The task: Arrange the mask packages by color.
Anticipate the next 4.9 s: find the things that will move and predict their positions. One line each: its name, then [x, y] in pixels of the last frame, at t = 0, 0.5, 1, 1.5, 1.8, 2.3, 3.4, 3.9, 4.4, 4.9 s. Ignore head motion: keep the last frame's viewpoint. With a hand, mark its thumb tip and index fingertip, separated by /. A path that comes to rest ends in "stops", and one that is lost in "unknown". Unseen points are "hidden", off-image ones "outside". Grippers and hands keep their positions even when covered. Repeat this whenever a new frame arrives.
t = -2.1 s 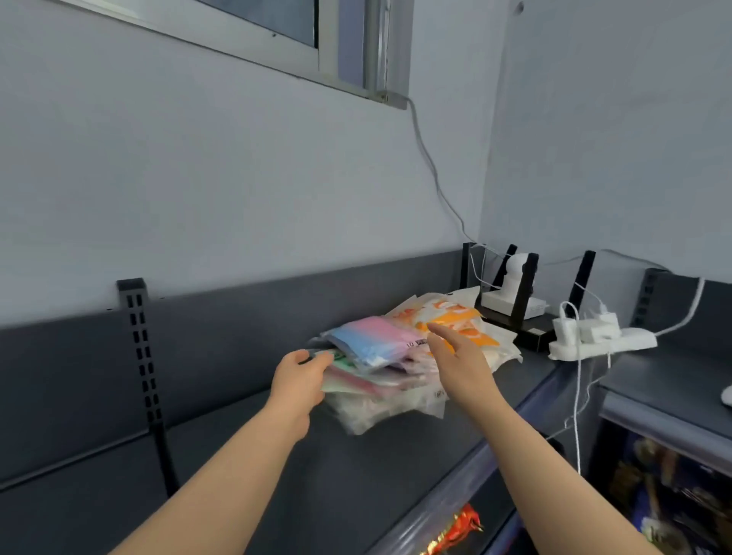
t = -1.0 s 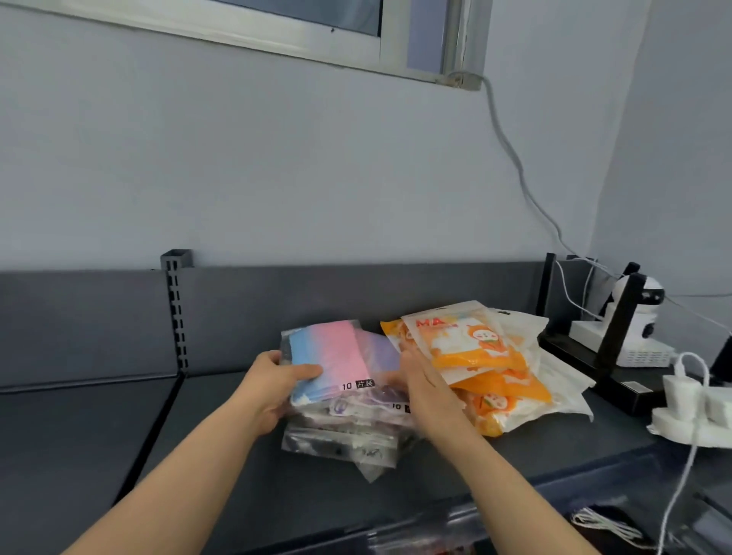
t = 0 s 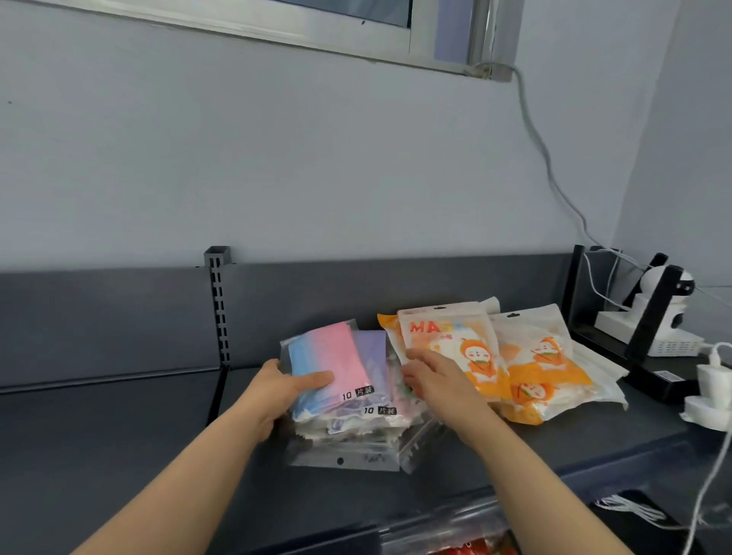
stack of pink, blue and purple mask packs: [332, 371] [293, 383] [267, 393] [274, 390] [272, 390] [257, 372] [218, 374] [204, 383] [193, 390] [175, 394]
cream face mask pack with green label: hidden hidden hidden hidden hidden hidden [304, 429] [307, 402] [264, 368] [235, 384]
pink and green mask pack: hidden hidden hidden hidden hidden hidden [307, 380] [307, 380] [307, 380] [310, 399]
left hand: [335, 371]/[289, 357] [296, 394]/[240, 362] [263, 417]/[249, 402] [273, 415]/[269, 402] [274, 414]/[262, 397] [253, 395]/[231, 358] [222, 381]/[191, 346] [204, 380]/[171, 354] [208, 377]/[183, 352] [214, 387]/[177, 350]
right hand: [412, 359]/[402, 347] [378, 362]/[377, 341] [335, 360]/[330, 343] [346, 371]/[343, 351] [353, 379]/[351, 359] [351, 368]/[344, 363] [259, 377]/[279, 337] [325, 405]/[354, 353] [293, 381]/[323, 335] [329, 408]/[362, 354]

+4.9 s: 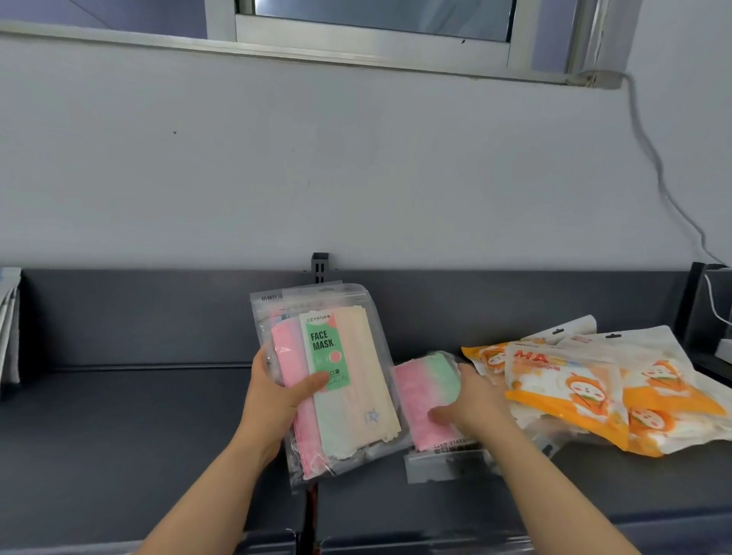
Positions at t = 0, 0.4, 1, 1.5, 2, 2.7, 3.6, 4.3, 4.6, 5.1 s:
stack of pink, blue and purple mask packs: [295, 383] [294, 383] [306, 384] [325, 373] [330, 375] [345, 375] [344, 358] [306, 360] [222, 338] [186, 359]
cream face mask pack with green label: [349, 380] [347, 383] [360, 381] [353, 368] [351, 374] [346, 399] [340, 396] [307, 389] [205, 361] [132, 390]
pink and green mask pack: [432, 400] [429, 365] [395, 351] [387, 354] [378, 352] [333, 349] [339, 354] [302, 349] [204, 324] [170, 343]
left hand: [330, 381]/[294, 345] [327, 383]/[292, 344] [342, 385]/[291, 332] [337, 368]/[287, 311] [340, 368]/[284, 301] [321, 381]/[260, 281] [308, 391]/[235, 300] [255, 403]/[180, 351] [158, 372]/[82, 327] [104, 378]/[77, 323]
right hand: [427, 412]/[456, 363] [448, 361]/[467, 327] [409, 359]/[414, 334] [364, 378]/[387, 331] [354, 405]/[374, 340] [378, 401]/[345, 293] [396, 382]/[423, 310] [361, 374]/[386, 328] [267, 348]/[301, 310] [216, 371]/[261, 336]

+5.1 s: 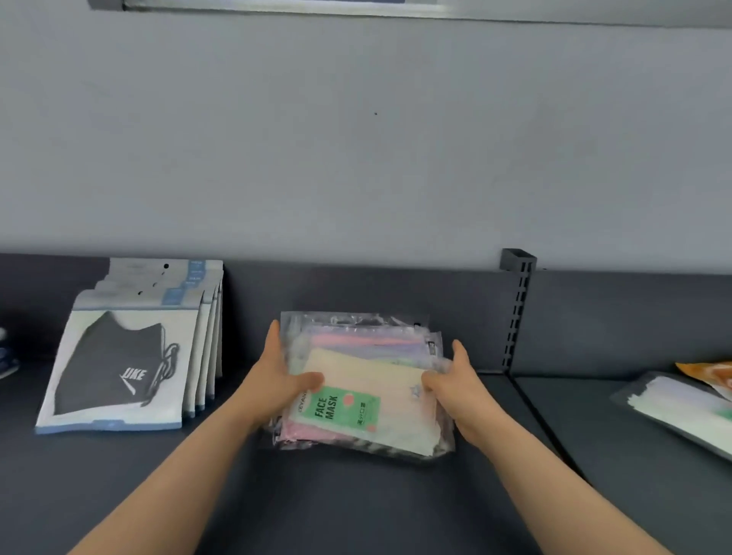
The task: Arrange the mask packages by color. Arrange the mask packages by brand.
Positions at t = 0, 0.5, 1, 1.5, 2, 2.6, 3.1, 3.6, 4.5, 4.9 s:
stack of pink, blue and purple mask packs: [364, 359] [364, 368] [425, 318] [427, 331] [433, 334] [442, 342] stops
cream face mask pack with green label: [368, 400] [365, 406] [421, 374] [432, 388] [428, 484] stops
pink and green mask pack: [395, 348] [364, 363] [421, 342] [410, 345] [412, 376] stops
bunch of orange and white mask packs: [711, 375] [711, 375] [711, 375] [711, 375] [711, 375] [711, 375] [711, 375] outside outside [647, 361]
left hand: [327, 383]/[277, 320] [313, 395]/[267, 329] [379, 361]/[320, 290] [380, 378]/[319, 310] [390, 394]/[335, 320] [450, 351]/[429, 310] [701, 392]/[642, 361] outside outside [700, 348]/[660, 336]
right hand: [426, 379]/[457, 341] [415, 385]/[443, 350] [477, 347]/[514, 299] [492, 370]/[524, 328] [497, 391]/[537, 350] [560, 407]/[563, 361] outside outside outside outside

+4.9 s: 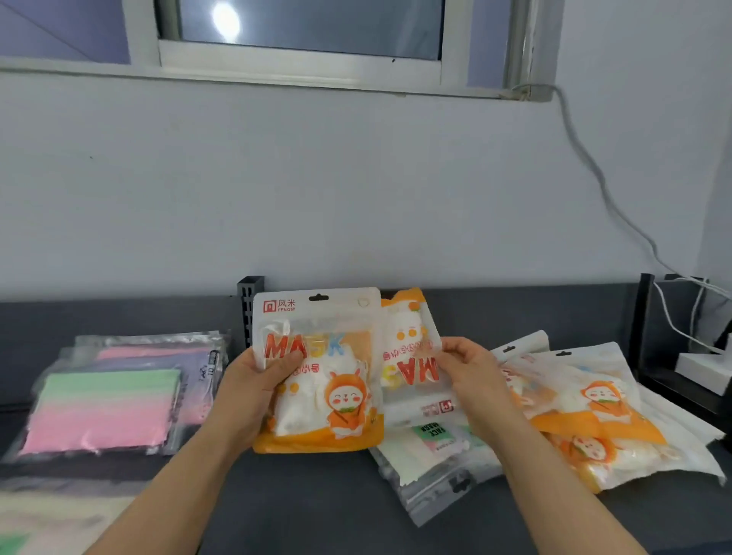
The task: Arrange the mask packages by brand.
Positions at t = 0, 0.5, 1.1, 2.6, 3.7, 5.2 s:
bunch of orange and white mask packs: [319, 371] [286, 390] [256, 378] [412, 387] [422, 387] [406, 377]
left hand: [304, 354]/[303, 347] [289, 352]/[292, 345] [249, 364]/[260, 356] [409, 385]/[371, 353] [416, 392]/[360, 326] [387, 391]/[299, 303]
right hand: [433, 353]/[422, 348] [369, 320]/[368, 304] [392, 372]/[395, 356] [508, 397]/[520, 374] [515, 374]/[521, 354] [416, 403]/[421, 342]

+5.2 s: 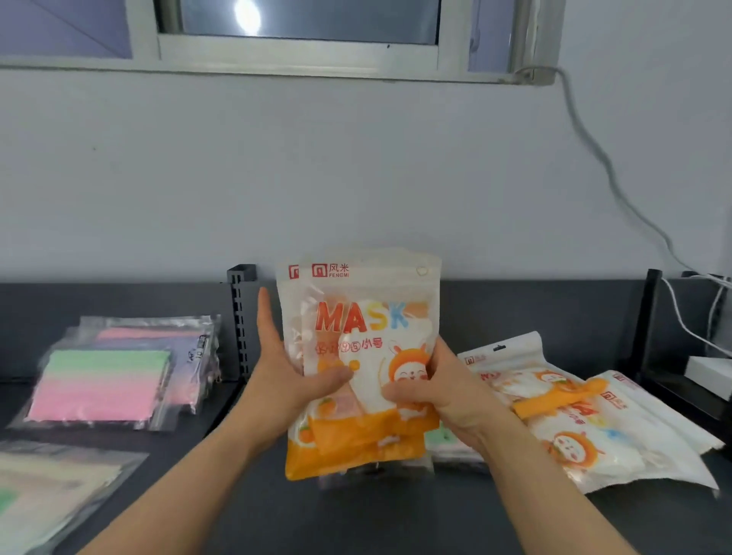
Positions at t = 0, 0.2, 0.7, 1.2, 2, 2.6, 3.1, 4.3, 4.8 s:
bunch of orange and white mask packs: [361, 364] [293, 385] [278, 408] [182, 367] outside outside outside outside outside
left hand: [347, 378]/[268, 289] [283, 403]/[246, 320] [264, 420]/[190, 349] [153, 379]/[61, 328] outside outside outside outside outside
right hand: [378, 392]/[393, 332] [309, 416]/[330, 356] [295, 446]/[316, 381] [203, 394]/[219, 347] outside outside/[8, 342] outside/[8, 345] [16, 381]/[32, 334] outside/[42, 345]

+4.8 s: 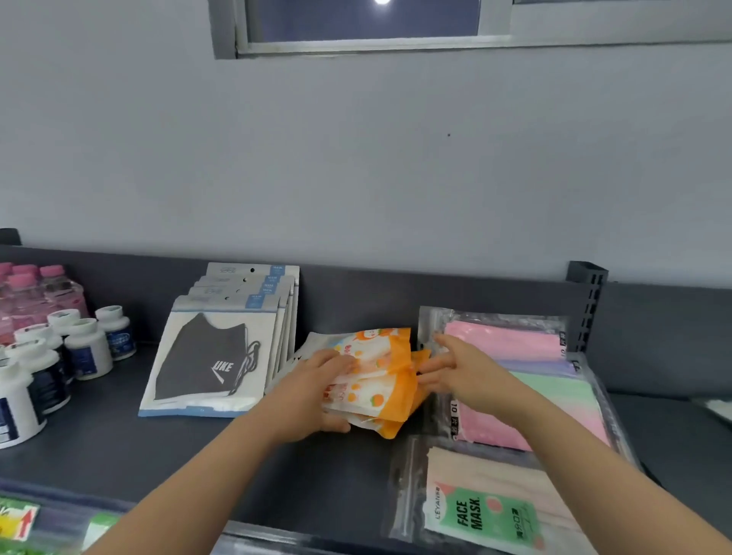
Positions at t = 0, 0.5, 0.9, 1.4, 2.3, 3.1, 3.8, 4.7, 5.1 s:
bunch of orange and white mask packs: [360, 378] [351, 376] [354, 369] [356, 371] [354, 369] [345, 371] [357, 364] [346, 367] [349, 369]
left hand: [352, 428]/[358, 360] [349, 426]/[356, 363] [346, 412]/[352, 356] [343, 415]/[327, 348] [338, 419]/[339, 338] [345, 381]/[335, 342] [349, 399]/[348, 335] [342, 382]/[323, 325] [324, 351]/[336, 340]
right hand: [425, 381]/[429, 337] [400, 370]/[399, 392] [407, 352]/[395, 360] [409, 346]/[402, 353] [403, 344]/[400, 360] [409, 364]/[392, 355] [371, 415]/[386, 361] [372, 387]/[388, 344] [376, 389]/[392, 341]

